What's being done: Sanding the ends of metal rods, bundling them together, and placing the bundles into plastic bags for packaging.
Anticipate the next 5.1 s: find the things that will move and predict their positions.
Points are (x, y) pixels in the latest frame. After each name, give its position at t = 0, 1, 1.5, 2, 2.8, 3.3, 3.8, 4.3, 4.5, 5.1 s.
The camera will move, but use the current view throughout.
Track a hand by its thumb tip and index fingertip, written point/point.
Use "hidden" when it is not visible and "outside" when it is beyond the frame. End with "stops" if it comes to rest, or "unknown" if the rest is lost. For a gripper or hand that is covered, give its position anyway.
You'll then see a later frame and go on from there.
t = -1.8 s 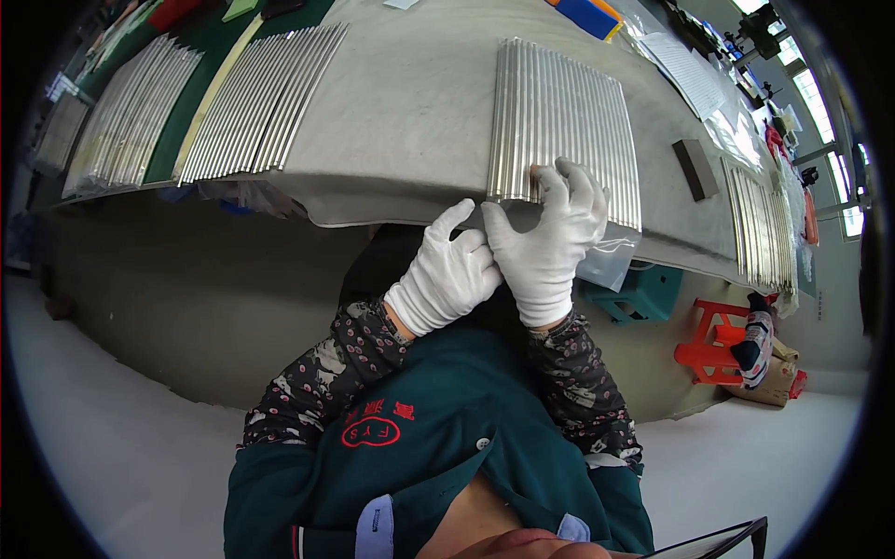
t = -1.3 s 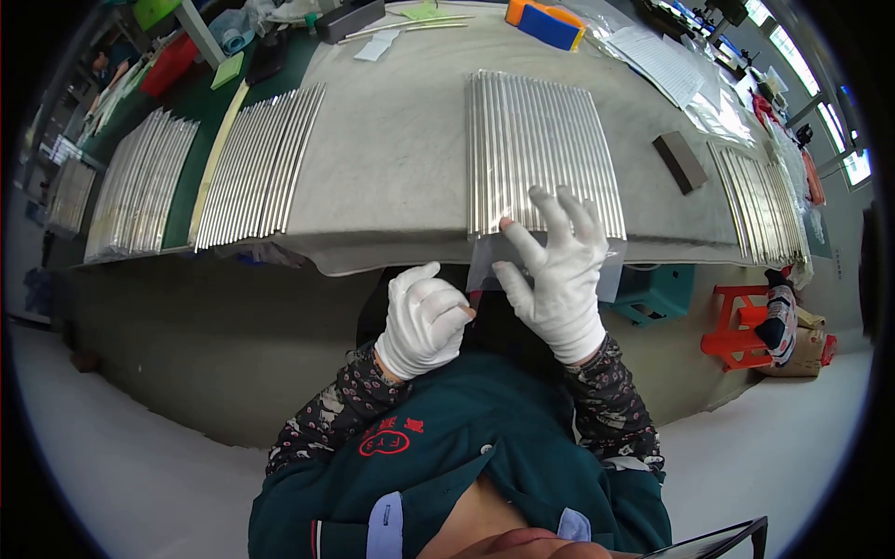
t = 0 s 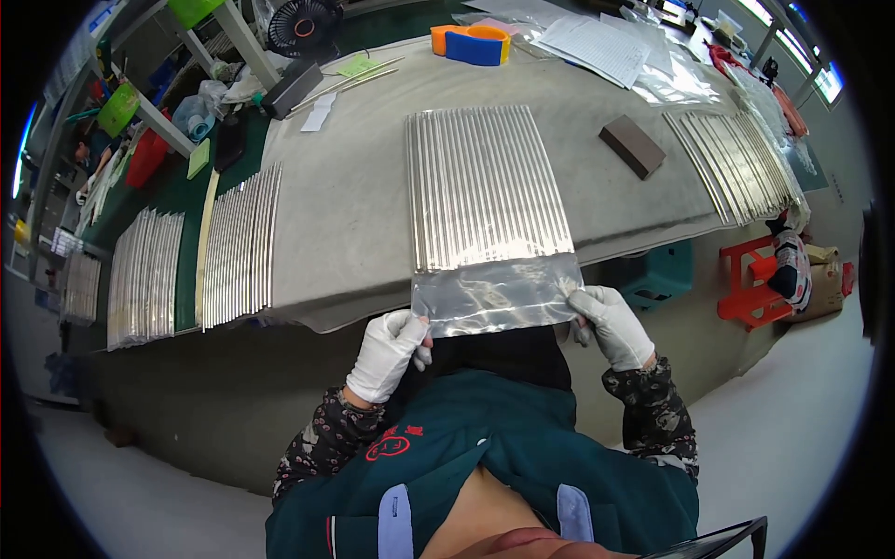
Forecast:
orange and blue tape dispenser: (471, 45) (463, 51) (520, 182) (594, 180) (538, 84) (557, 99) stops
strip of clear tape: hidden hidden hidden hidden hidden (464, 281) (482, 370) (491, 331) (490, 331) (508, 327)
left hand: (422, 318)/(424, 344) (496, 330)/(515, 269) (438, 143)/(446, 136) (258, 100)/(267, 108) (362, 137)/(384, 102) (353, 301)/(388, 283) (380, 380)/(377, 363) (371, 349)/(391, 336) (362, 350)/(384, 337) (432, 386)/(427, 363)
right hand: (574, 292)/(579, 318) (489, 60)/(478, 31) (575, 201)/(556, 136) (619, 225)/(592, 165) (538, 107)/(539, 79) (613, 197)/(508, 349) (601, 374)/(603, 369) (602, 317)/(610, 314) (613, 315)/(622, 312) (589, 382)/(629, 330)

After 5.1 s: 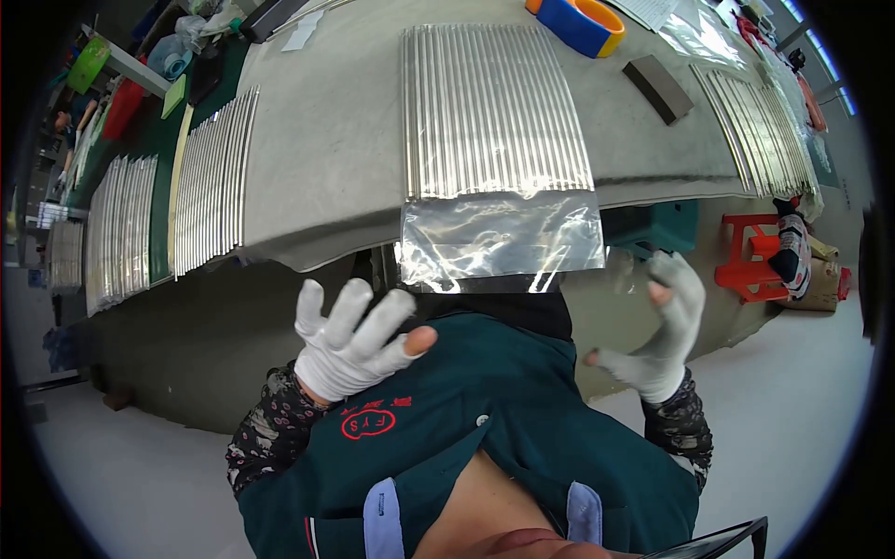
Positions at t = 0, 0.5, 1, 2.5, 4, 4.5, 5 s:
clear plastic bag of metal rods: (495, 122) (498, 128) (489, 159) (495, 159) (500, 166) (178, 192) (109, 246)
strip of clear tape: (515, 268) (507, 280) (489, 284) (483, 242) hidden hidden hidden
left hand: (424, 332)/(420, 308) (412, 261)/(419, 270) (377, 275)/(366, 280) (387, 221)/(379, 217) (487, 249)/(499, 233) (177, 265)/(185, 222) (88, 317)/(95, 291)
right hand: (601, 340)/(651, 287) (593, 259)/(593, 257) (621, 294)/(623, 276) (576, 221)/(543, 224) (550, 207)/(522, 177) (224, 174)/(221, 170) (106, 236)/(111, 247)

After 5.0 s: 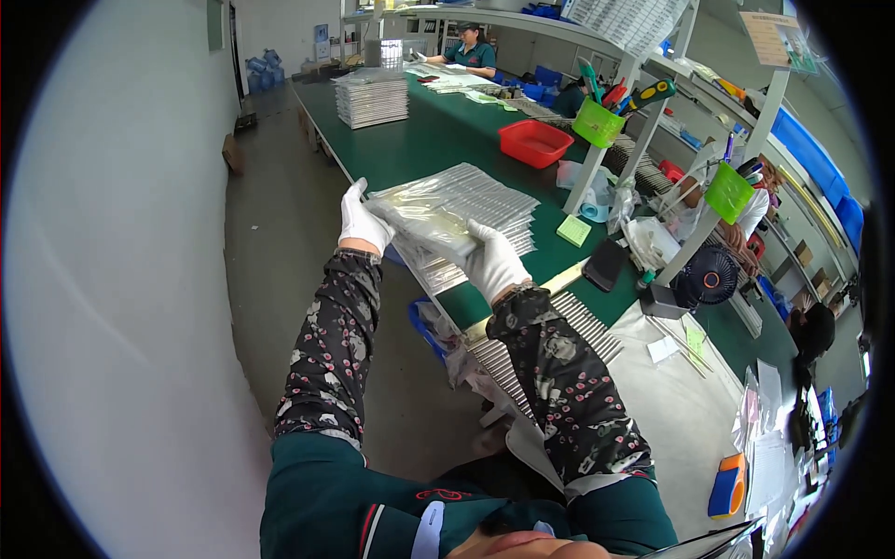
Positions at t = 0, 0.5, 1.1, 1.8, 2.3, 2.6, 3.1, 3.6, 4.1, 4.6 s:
clear plastic bag of metal rods: (445, 210) (459, 210) (453, 216) (470, 217) stops
orange and blue tape dispenser: (727, 486) (727, 486) (727, 486) (727, 486) (727, 486) (727, 486) (743, 466) (740, 411) stops
dark brown sanding block: (711, 547) (711, 547) (711, 547) (711, 547) (715, 541) (729, 530) (758, 469) stops
left hand: (362, 182)/(388, 188) (404, 187)/(376, 177) (449, 243)/(438, 220) (449, 251)/(449, 205) (623, 453)/(660, 427) (685, 493)/(715, 484) (720, 472)/(731, 470) (719, 419)/(739, 408) (693, 477)/(713, 472) (695, 500)/(715, 496)
right hand: (470, 221)/(454, 223) (529, 219)/(532, 209) (523, 227)/(524, 203) outside/(708, 542) (695, 549)/(727, 538) (710, 543)/(737, 531) (749, 490)/(763, 489) unknown

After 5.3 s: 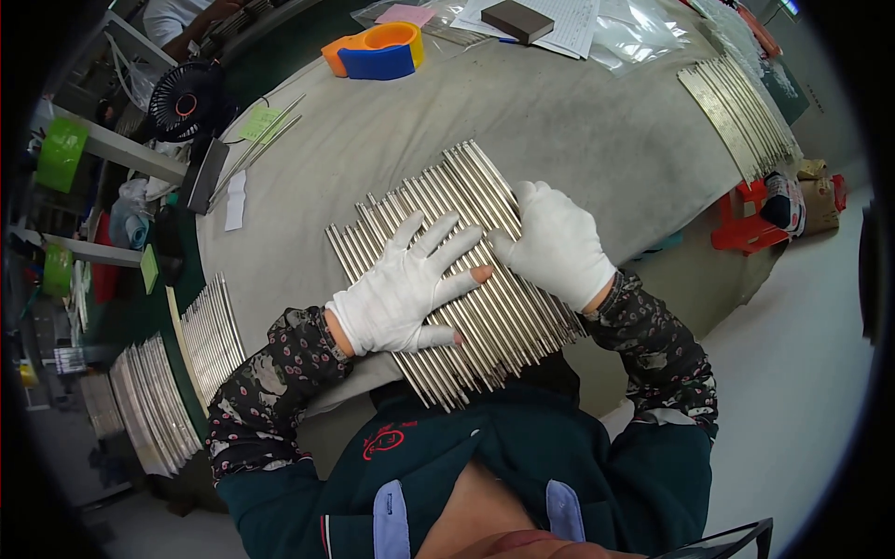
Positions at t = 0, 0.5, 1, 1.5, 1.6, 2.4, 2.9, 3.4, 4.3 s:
batch of loose metal rods: (453, 275) (497, 259) (524, 247) (550, 244) (548, 242) (544, 240) (539, 245) (535, 239) (508, 229)
left hand: (466, 340)/(490, 267) (554, 245)/(575, 192) (610, 205)/(619, 158) (568, 167)/(575, 112) (552, 138)/(553, 88) (571, 129)/(573, 93) (584, 145)/(589, 97) (602, 195)/(615, 143) (611, 208)/(617, 159)
right hand: (504, 232)/(526, 206) (612, 188)/(606, 175) (662, 191)/(652, 178) (690, 280)/(694, 235) (688, 274)/(693, 233) (693, 267)/(698, 226) (691, 285)/(698, 247) (672, 262)/(696, 229) (568, 60)/(583, 27)

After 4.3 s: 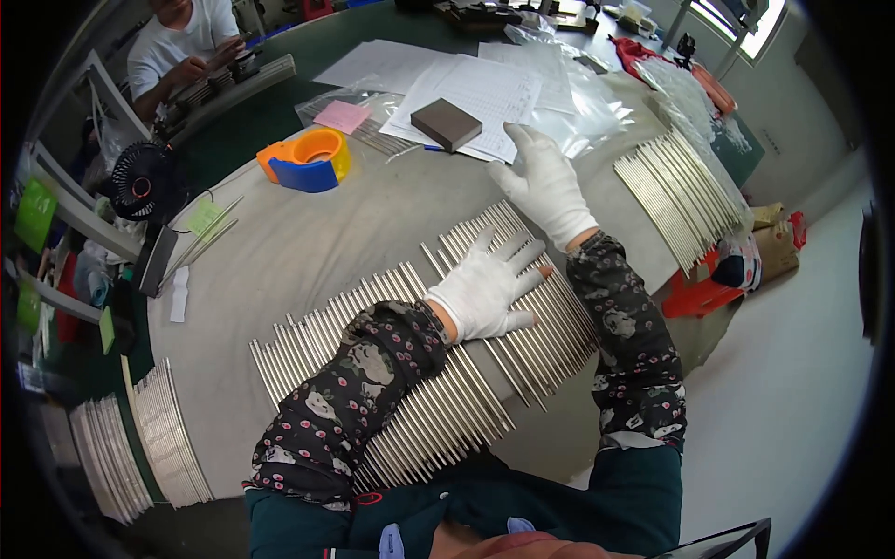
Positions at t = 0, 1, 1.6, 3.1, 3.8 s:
dark brown sanding block: (446, 123) (623, 266) (589, 302) (623, 356) (618, 318)
batch of loose metal rods: (427, 342) (446, 357) (444, 352) (443, 352) (450, 348)
left hand: (532, 319)/(543, 266) (536, 248)/(535, 207) (531, 251)/(527, 213) (531, 251)/(526, 210) (539, 245)/(534, 203)
right hand: (493, 167)/(514, 126) (616, 287)/(641, 250) (582, 340)/(592, 295) (615, 379)/(620, 341) (607, 342)/(620, 302)

